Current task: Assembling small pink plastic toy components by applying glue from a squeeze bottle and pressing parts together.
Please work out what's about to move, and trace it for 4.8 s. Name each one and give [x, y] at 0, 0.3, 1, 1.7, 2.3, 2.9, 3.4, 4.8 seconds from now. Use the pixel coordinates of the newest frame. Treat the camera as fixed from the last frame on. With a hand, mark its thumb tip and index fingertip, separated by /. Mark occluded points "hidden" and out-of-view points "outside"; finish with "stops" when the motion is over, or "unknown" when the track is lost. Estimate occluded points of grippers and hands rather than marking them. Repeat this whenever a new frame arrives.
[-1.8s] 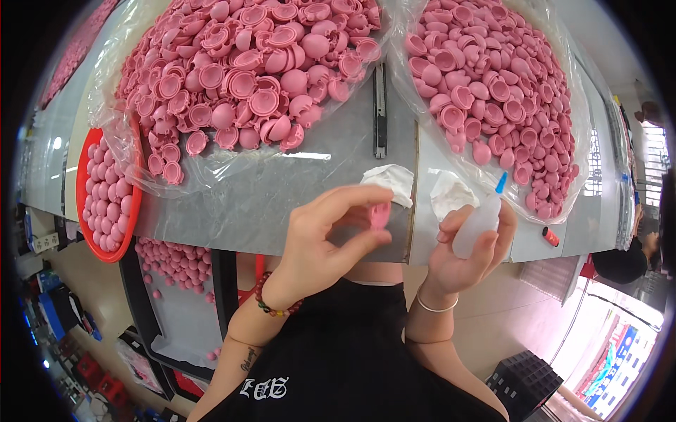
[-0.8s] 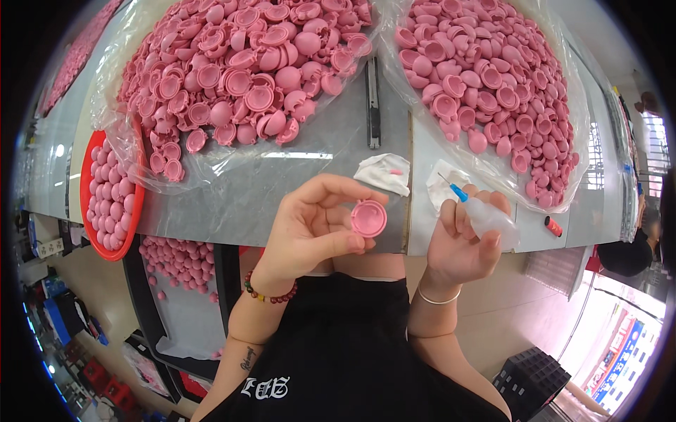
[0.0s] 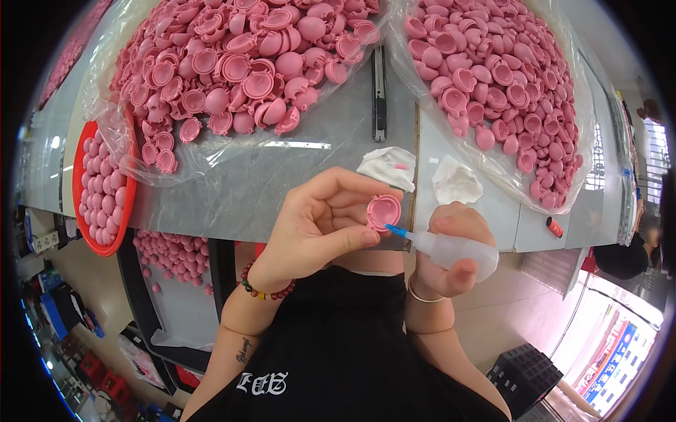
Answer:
pink plastic half shell: [383, 212] [385, 213] [384, 212] [370, 193] [336, 191] [344, 185] [356, 201] [386, 221]
glue squeeze bottle with blue nozzle: [456, 253] [462, 247] [463, 239] [486, 238] [547, 228] stops
pink plastic mating half: hidden hidden hidden hidden hidden [507, 189] [490, 208] [393, 220]
left hand: [375, 234]/[382, 190] [378, 234]/[380, 188] [379, 233]/[382, 190] [366, 221]/[364, 171] [318, 218]/[333, 158] [326, 210]/[337, 152] [344, 227]/[347, 165] [379, 251]/[387, 195]
right hand: [465, 272]/[437, 218] [474, 265]/[444, 211] [480, 250]/[451, 203] [493, 265]/[487, 207] [551, 227]/[567, 230] [520, 186]/[525, 172] [489, 215]/[496, 198] [366, 232]/[401, 203]

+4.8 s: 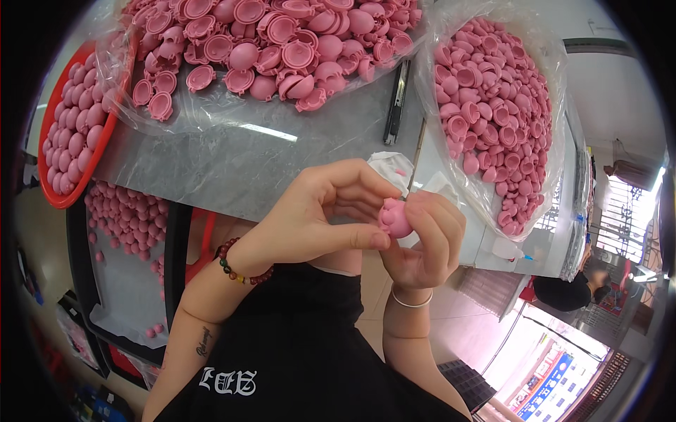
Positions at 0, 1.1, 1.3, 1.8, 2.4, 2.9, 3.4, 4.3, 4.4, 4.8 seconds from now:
pink plastic half shell: [391, 217] [389, 221] [390, 220] [393, 215] [380, 204] [392, 208] stops
pink plastic mating half: [398, 218] [397, 222] [396, 220] [395, 214] [381, 203] [393, 207] [389, 208] [396, 205] [393, 209] [393, 210]
crumpled white tissue: [438, 188] [438, 188] [438, 188] [438, 188] [395, 211] [444, 230] [412, 210] [391, 228] [404, 242] [394, 234]
left hand: [384, 245]/[394, 194] [384, 230]/[399, 196] [385, 229]/[401, 194] [389, 246]/[395, 195] [380, 225]/[389, 189] [385, 232]/[392, 191] [386, 230]/[393, 193] [380, 221]/[392, 193] stops
right hand: [365, 226]/[410, 204] [371, 237]/[397, 200] [376, 239]/[399, 200] [431, 225]/[443, 197] [414, 226]/[408, 216] [442, 240]/[456, 229] [409, 229]/[403, 228] [413, 243]/[405, 234] [423, 246]/[416, 240] [419, 240]/[410, 233]

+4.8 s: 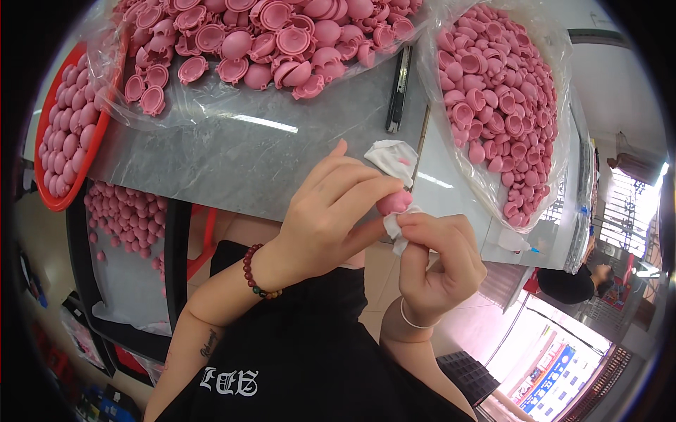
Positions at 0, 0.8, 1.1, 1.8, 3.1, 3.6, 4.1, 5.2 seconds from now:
pink plastic half shell: [395, 202] [394, 207] [386, 206] [366, 189] [365, 200] [186, 197] hidden hidden
pink plastic mating half: [397, 202] [396, 207] [387, 205] [368, 190] [366, 200] [188, 198] hidden hidden
crumpled white tissue: [398, 227] [441, 243] [415, 199] [456, 215] [416, 160] [413, 153] stops
left hand: [386, 216]/[397, 186] [386, 228]/[392, 187] [383, 223]/[391, 188] [352, 182]/[373, 170] [370, 231]/[382, 186] [168, 189]/[209, 168] [58, 135]/[52, 126] unknown
right hand: [424, 233]/[415, 226] [446, 242]/[452, 243] [409, 218]/[411, 226] [454, 223]/[480, 206] [427, 206]/[435, 188] [404, 194]/[416, 186] [406, 196]/[417, 192] [400, 193]/[412, 194]

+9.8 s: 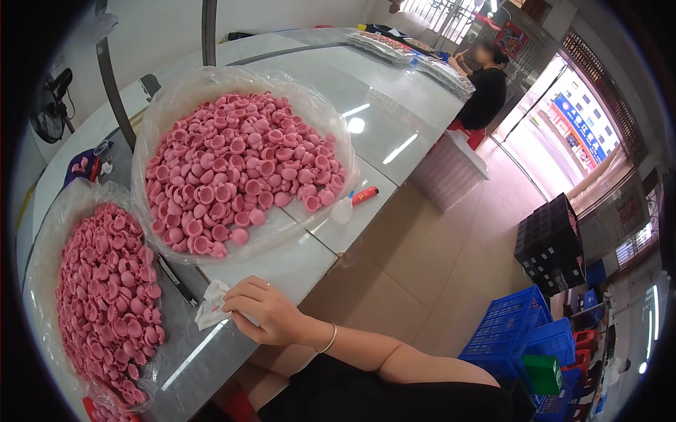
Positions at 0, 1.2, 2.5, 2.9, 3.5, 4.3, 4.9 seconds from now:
left hand: outside [243, 360]/[242, 368] [232, 355]/[233, 370] [231, 351]/[232, 367] [233, 352]/[233, 368] [222, 355]/[224, 366] [231, 347]/[229, 355]
right hand: [239, 313]/[230, 309] [471, 403]/[450, 417] [460, 413]/[445, 421] outside outside [374, 385]/[385, 358] outside

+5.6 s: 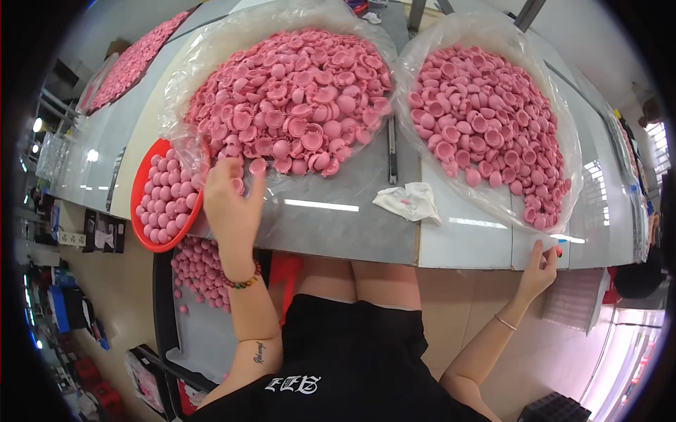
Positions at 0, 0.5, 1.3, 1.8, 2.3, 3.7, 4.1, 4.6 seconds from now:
glue squeeze bottle with blue nozzle: [541, 244] [515, 242] [428, 222] [418, 218] [467, 222] [457, 239] [458, 245] [520, 240]
pink plastic half shell: [237, 187] [293, 182] [396, 219] [390, 214] [397, 224] [401, 229] [394, 227] [389, 220]
left hand: [262, 175]/[247, 164] [293, 193]/[292, 182] [393, 241]/[398, 212] [392, 246]/[390, 208] [395, 247]/[394, 213] [396, 252]/[397, 220] [392, 251]/[390, 219] [388, 246]/[379, 211]
right hand: [541, 241]/[549, 240] [519, 251]/[505, 228] [430, 230]/[417, 213] [420, 222]/[407, 206] [469, 232]/[459, 203] [467, 244]/[446, 224] [466, 247]/[449, 232] [533, 249]/[542, 236]

